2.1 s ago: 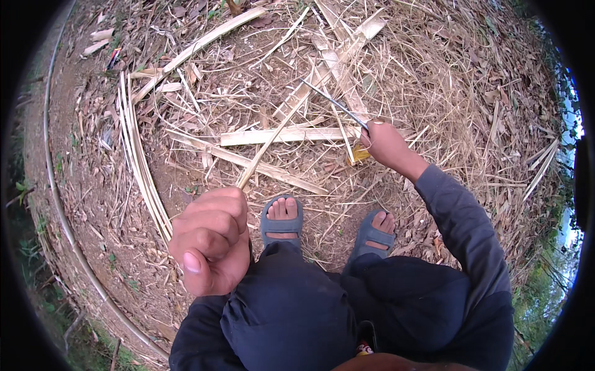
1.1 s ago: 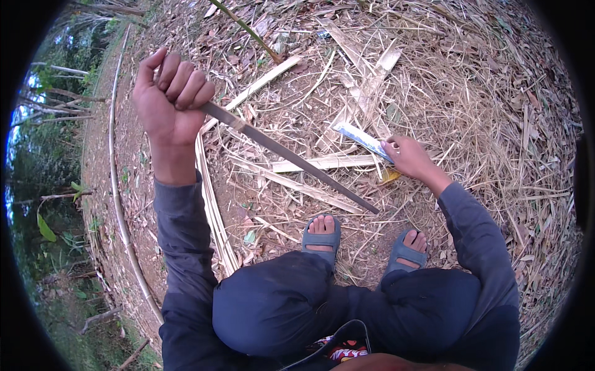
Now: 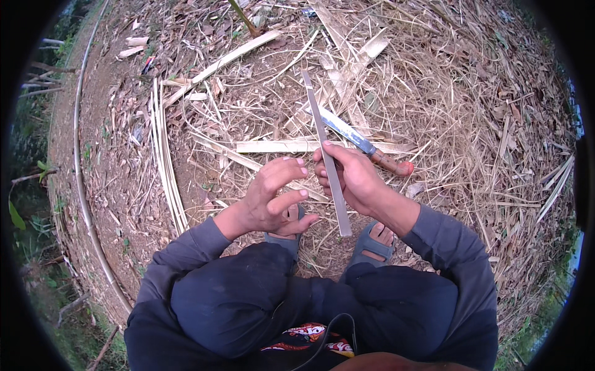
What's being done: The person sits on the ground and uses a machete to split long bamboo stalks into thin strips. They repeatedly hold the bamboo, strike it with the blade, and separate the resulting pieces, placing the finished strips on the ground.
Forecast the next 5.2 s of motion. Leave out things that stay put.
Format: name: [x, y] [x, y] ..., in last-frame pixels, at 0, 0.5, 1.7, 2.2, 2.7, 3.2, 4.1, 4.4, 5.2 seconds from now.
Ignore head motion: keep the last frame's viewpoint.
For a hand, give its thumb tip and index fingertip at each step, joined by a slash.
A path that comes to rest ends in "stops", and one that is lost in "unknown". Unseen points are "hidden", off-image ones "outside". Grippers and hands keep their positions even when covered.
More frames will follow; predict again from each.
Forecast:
machete with wooden handle: [363, 144] [344, 132] [304, 125] [300, 129] [273, 150] [279, 158] [319, 129] [318, 141] [317, 133]
thin bamboo strip: [326, 154] [259, 105] [282, 113] [300, 113] [308, 130] [312, 125] [301, 118] [289, 119] [272, 109]
left hand: [316, 213]/[305, 189] [159, 94]/[204, 119] [151, 114]/[196, 134] [234, 155]/[254, 161] [266, 214]/[255, 218] [273, 223]/[266, 218] [188, 169]/[223, 167] [180, 150]/[214, 162] [143, 117]/[183, 136]
right hand: [328, 142]/[315, 159] [337, 146]/[348, 141] [340, 180]/[347, 165] [338, 188]/[346, 167] [329, 196]/[335, 170] [337, 191]/[343, 173] [342, 171]/[348, 158] [348, 176]/[355, 166] [338, 176]/[346, 167]

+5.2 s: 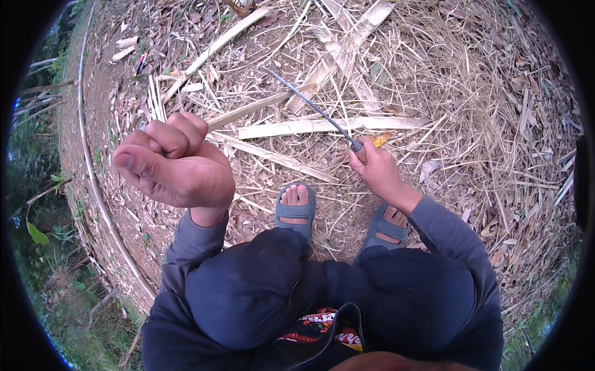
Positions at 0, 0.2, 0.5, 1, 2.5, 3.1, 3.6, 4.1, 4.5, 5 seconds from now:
machete with wooden handle: [321, 112] [294, 132] [296, 122] [339, 111] [349, 116] [394, 124] [365, 178] [369, 174] [367, 171] [366, 167]
thin bamboo strip: [246, 109] [239, 106] [241, 111] [247, 110] [227, 105] [220, 81] [171, 163] hidden hidden hidden
narrow flat bamboo strip: [271, 156] [271, 156] [271, 156] [271, 156] [271, 156] [271, 156] [271, 156] [271, 156] [205, 183] [141, 208]
left hand: [109, 159]/[157, 158] [100, 152]/[147, 154] [106, 163]/[153, 165] [111, 165]/[158, 166] [84, 144]/[120, 158] [125, 146]/[124, 151] [173, 213]/[177, 212] [212, 157]/[211, 161] [244, 136]/[245, 124] [194, 151]/[194, 144]
right hand: [347, 157]/[356, 147] [341, 170]/[350, 153] [337, 164]/[347, 150] [358, 144]/[370, 141] [363, 147]/[371, 151] [401, 168]/[407, 164] [381, 205]/[391, 193] [383, 201]/[393, 195] stops

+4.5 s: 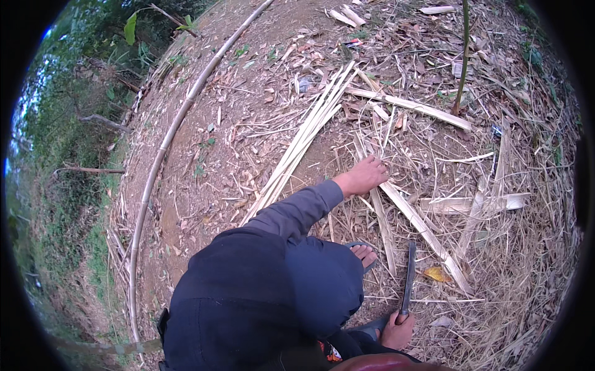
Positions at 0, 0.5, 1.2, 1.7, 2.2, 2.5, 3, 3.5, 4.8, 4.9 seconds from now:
narrow flat bamboo strip: [377, 199] [359, 170] hidden hidden hidden hidden hidden hidden hidden hidden
wide pale bamboo slat: [423, 229] [423, 229] [425, 230] [420, 231] [420, 237] [413, 233] [447, 202] [368, 145] [301, 123] [303, 123]
left hand: [374, 182]/[383, 177] [338, 151]/[345, 147] [394, 202]/[396, 198] [394, 204]/[404, 198] [391, 212]/[398, 204] [380, 212]/[385, 202] [381, 190]/[378, 162] [323, 165]/[311, 152] [293, 171]/[269, 157] [294, 170]/[270, 156]

